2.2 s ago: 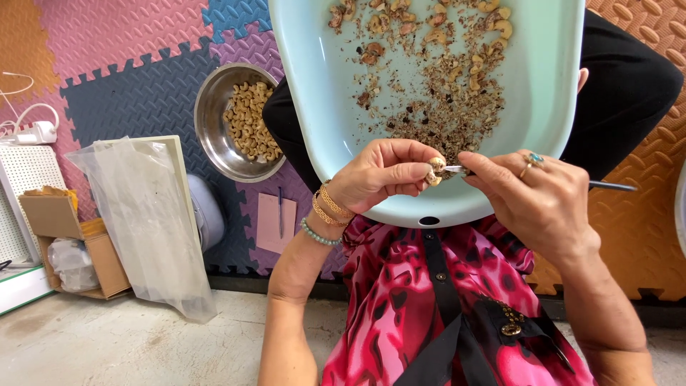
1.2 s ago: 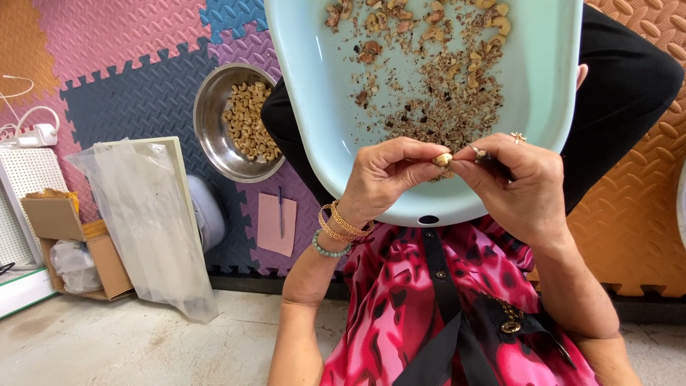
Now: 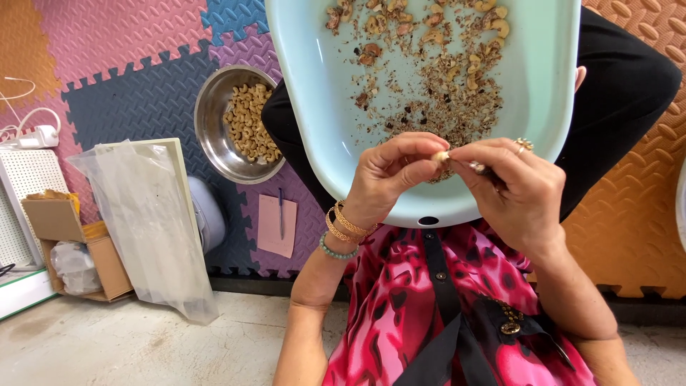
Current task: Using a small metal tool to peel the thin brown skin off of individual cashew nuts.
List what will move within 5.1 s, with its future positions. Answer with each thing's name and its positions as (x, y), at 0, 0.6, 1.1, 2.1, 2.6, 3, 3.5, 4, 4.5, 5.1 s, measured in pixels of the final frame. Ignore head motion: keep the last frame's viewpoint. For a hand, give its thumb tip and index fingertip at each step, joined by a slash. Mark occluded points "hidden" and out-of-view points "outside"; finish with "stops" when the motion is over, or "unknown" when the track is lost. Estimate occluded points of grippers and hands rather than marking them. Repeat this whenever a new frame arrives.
small metal peeling knife with dark handle: (485, 170) (476, 172) (458, 174) (462, 174) (482, 184) (482, 185) (482, 184) (481, 187) (476, 188) (482, 190)
left hand: (431, 170)/(436, 150) (428, 171)/(427, 135) (428, 173)/(427, 144) (426, 172)/(421, 145) (427, 171)/(422, 145) (425, 173)/(418, 149) (427, 174)/(423, 149) (425, 166)/(419, 144) stops
right hand: (456, 163)/(459, 154) (475, 180)/(457, 156) (459, 185)/(447, 154) (459, 180)/(454, 159) (459, 176)/(457, 157) (458, 175)/(457, 156) (455, 172)/(456, 158) (460, 178)/(456, 165) (458, 177)/(454, 168) (455, 174)/(451, 165)

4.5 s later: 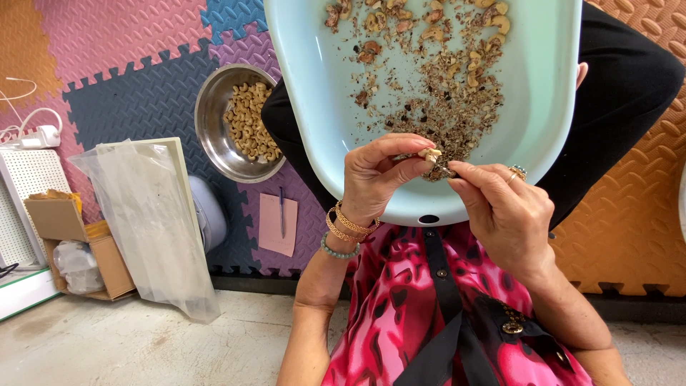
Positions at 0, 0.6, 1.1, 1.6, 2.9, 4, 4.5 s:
small metal peeling knife with dark handle: (477, 187) (483, 188) (488, 188) (485, 178) (498, 189) (497, 188) (503, 189)
right hand: (459, 176)/(455, 166) (456, 172)/(452, 163) (462, 168)/(453, 164) (456, 162)/(459, 161) (457, 169)/(446, 155) stops

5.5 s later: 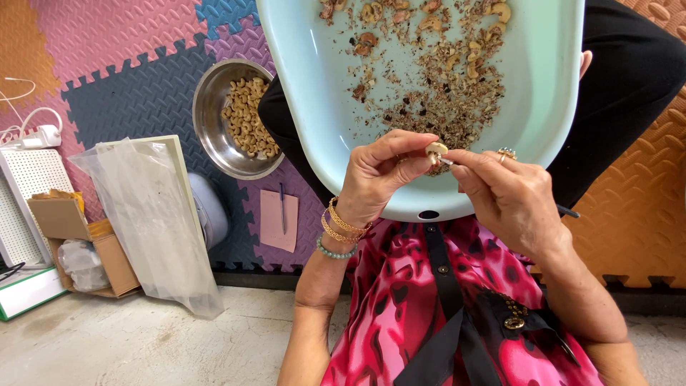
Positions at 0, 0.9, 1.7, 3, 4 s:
small metal peeling knife with dark handle: (502, 186) (500, 186) (512, 178) (516, 174) (514, 187)
pale cashew nut: (435, 151) (436, 153) (434, 155) (432, 154) (474, 189)
left hand: (428, 170)/(430, 139) (427, 170)/(427, 143) (422, 170)/(430, 140) (416, 163)/(428, 142) (466, 198)/(481, 179)
right hand: (460, 169)/(451, 154) (459, 169)/(451, 157) (457, 159)/(450, 143) (460, 158)/(448, 139) (488, 188)/(492, 174)

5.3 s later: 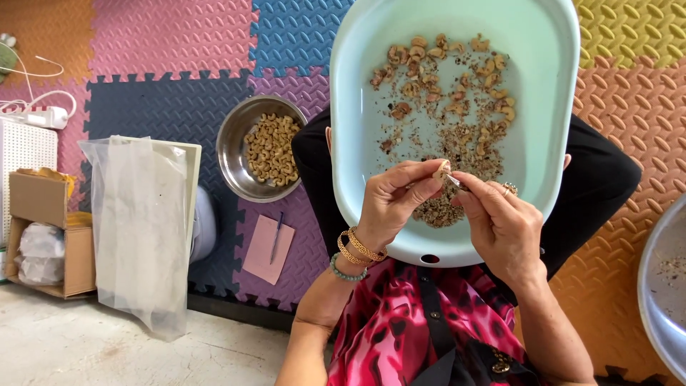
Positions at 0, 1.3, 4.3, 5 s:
small metal peeling knife with dark handle: (477, 198) (490, 204) (417, 263) (510, 199)
right hand: (465, 190)/(454, 173) (465, 185)/(457, 168) (400, 258)/(390, 253) (482, 174)/(483, 167)

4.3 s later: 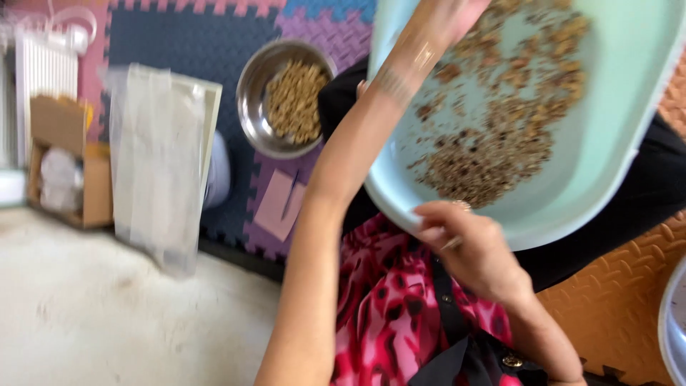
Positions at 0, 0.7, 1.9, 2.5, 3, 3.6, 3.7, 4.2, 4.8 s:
small metal peeling knife with dark handle: (452, 242) (581, 190) (603, 206) (595, 204) (563, 182) (558, 203) (557, 206) (560, 208) (564, 206)
cashew nut with brown skin: hidden (541, 148) (524, 152) (512, 156) (521, 165) (506, 151) (509, 152) (509, 148) (503, 154)
right hand: (434, 235)/(425, 227) (553, 155)/(557, 148) (543, 163)/(551, 152) (542, 161)/(543, 148) (525, 177)/(541, 151) (538, 184)/(533, 161) (528, 183)/(527, 161) (528, 178)/(530, 159) (529, 174)/(528, 157)

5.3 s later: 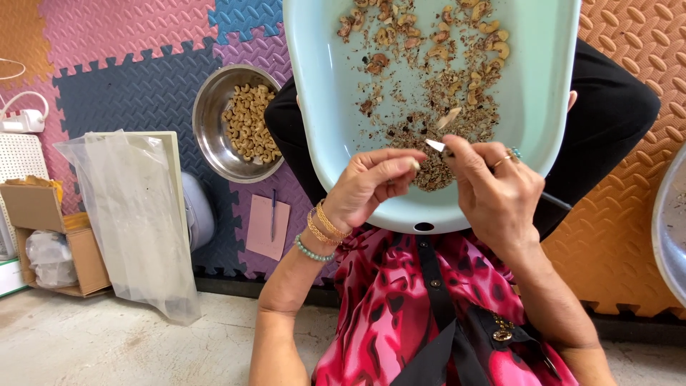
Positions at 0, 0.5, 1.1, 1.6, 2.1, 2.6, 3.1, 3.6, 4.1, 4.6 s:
small metal peeling knife with dark handle: (495, 174) (509, 127) (510, 127) (455, 182) (461, 183) (462, 176) (523, 119) (524, 122) (507, 124) (495, 151)
cashew nut with brown skin: (415, 164) (374, 145) (292, 138) (399, 151) (405, 151) (411, 162) (241, 133) hidden hidden hidden
cashew nut: hidden hidden hidden hidden hidden hidden hidden hidden (466, 115) (457, 144)
left hand: (407, 161)/(417, 153) (363, 148)/(372, 136) (285, 144)/(290, 130) (385, 152)/(391, 144) (392, 151)/(397, 148) (397, 158)/(400, 155) (243, 132)/(231, 122) (447, 98)/(469, 94) (457, 118)/(467, 111) (449, 144)/(459, 135)
right hand: (456, 153)/(446, 140) (502, 135)/(500, 118) (504, 136)/(501, 121) (423, 166)/(410, 151) (428, 166)/(419, 149) (429, 156)/(420, 140) (520, 131)/(518, 114) (519, 136)/(521, 117) (500, 139)/(503, 118) (469, 144)/(476, 139)

